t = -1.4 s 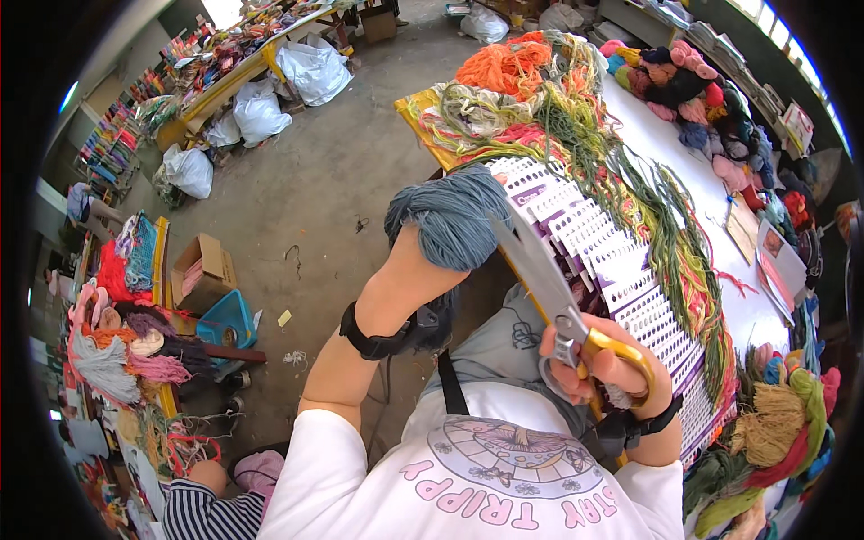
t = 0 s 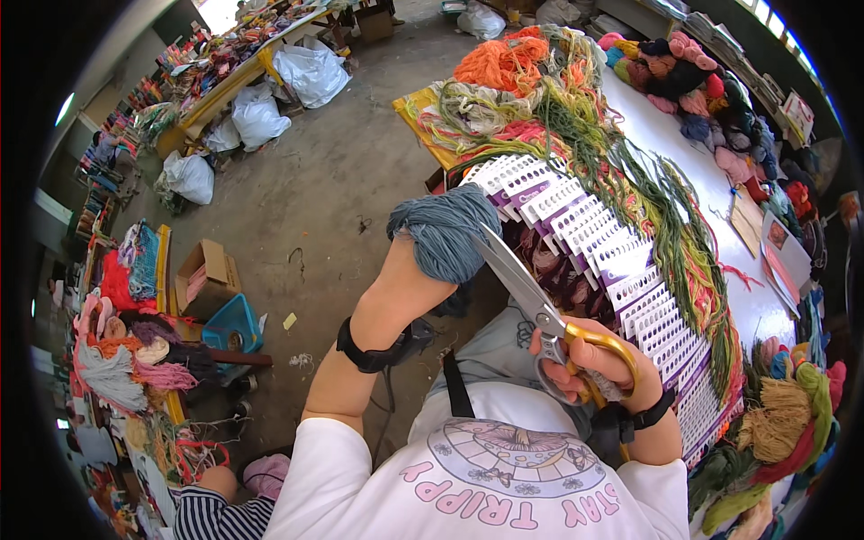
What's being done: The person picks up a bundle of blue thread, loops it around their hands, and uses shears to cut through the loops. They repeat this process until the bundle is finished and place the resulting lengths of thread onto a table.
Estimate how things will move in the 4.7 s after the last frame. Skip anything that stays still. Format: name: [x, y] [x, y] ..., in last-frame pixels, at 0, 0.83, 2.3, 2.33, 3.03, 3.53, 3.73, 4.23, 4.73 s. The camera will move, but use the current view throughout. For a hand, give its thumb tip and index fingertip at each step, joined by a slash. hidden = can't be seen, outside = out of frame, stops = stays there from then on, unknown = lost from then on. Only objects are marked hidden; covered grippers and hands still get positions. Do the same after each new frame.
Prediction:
blue thread bundle: [445, 232] [450, 236] [469, 292] [470, 297] [398, 247] [427, 271] [427, 275] [377, 263] [302, 254]
yellow-handled shears: [547, 317] [543, 317] [440, 232] [431, 238] [548, 143] [469, 197] [453, 208] [581, 210] [674, 248]
left hand: [478, 239]/[489, 226] [482, 244]/[493, 234] [497, 296]/[522, 277] [495, 297]/[519, 277] [344, 220]/[370, 238] [359, 233]/[387, 265] [372, 227]/[401, 254] [275, 211]/[292, 201] [202, 203]/[217, 190]
right hand: [583, 339]/[542, 351] [576, 344]/[538, 353] [472, 256]/[463, 221] [469, 258]/[458, 227] [532, 180]/[542, 154] [447, 247]/[461, 214] [437, 257]/[448, 221] [541, 238]/[555, 212] [635, 257]/[653, 239]

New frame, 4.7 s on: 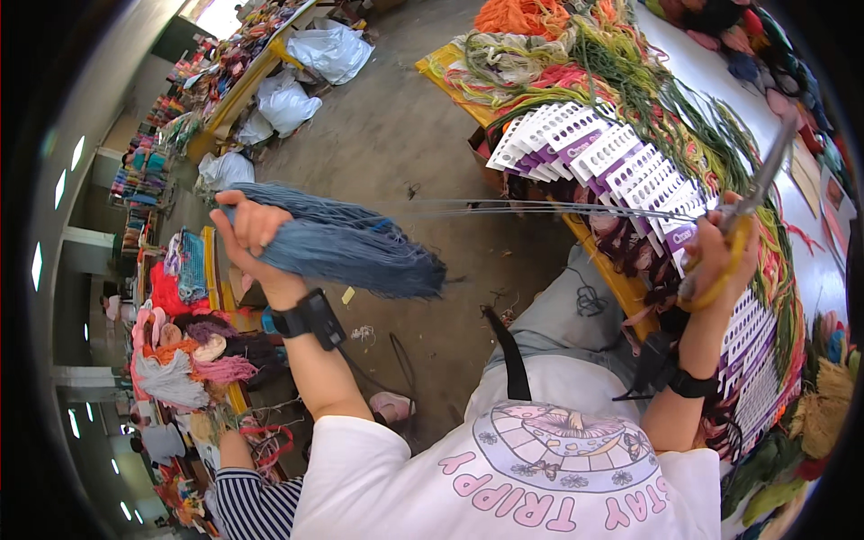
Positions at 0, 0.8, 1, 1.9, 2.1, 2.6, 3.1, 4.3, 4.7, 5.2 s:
blue thread bundle: [331, 243] [303, 245] [313, 238] [390, 205] [388, 211] [426, 223] [422, 297] [492, 290] [430, 232] [435, 229]
yellow-handled shears: [745, 209] [765, 208] [535, 228] [508, 265] [507, 265] [515, 226] [551, 167] [717, 168] [607, 232] [512, 177]
left hand: [217, 213]/[227, 199] [223, 210]/[244, 207] [212, 223]/[234, 224] [258, 175]/[279, 175] [255, 178]/[274, 170] [299, 194]/[336, 209] [342, 277]/[391, 313] [425, 309]/[429, 294] [380, 216]/[409, 195] [370, 223]/[398, 199]
right hand: [703, 218]/[722, 197] [722, 249]/[731, 202] [526, 278]/[524, 236] [515, 303]/[499, 285] [512, 307]/[493, 284] [529, 240]/[502, 257] [521, 226]/[526, 185] [733, 219]/[694, 157] [598, 277]/[597, 243] [497, 225]/[509, 184]

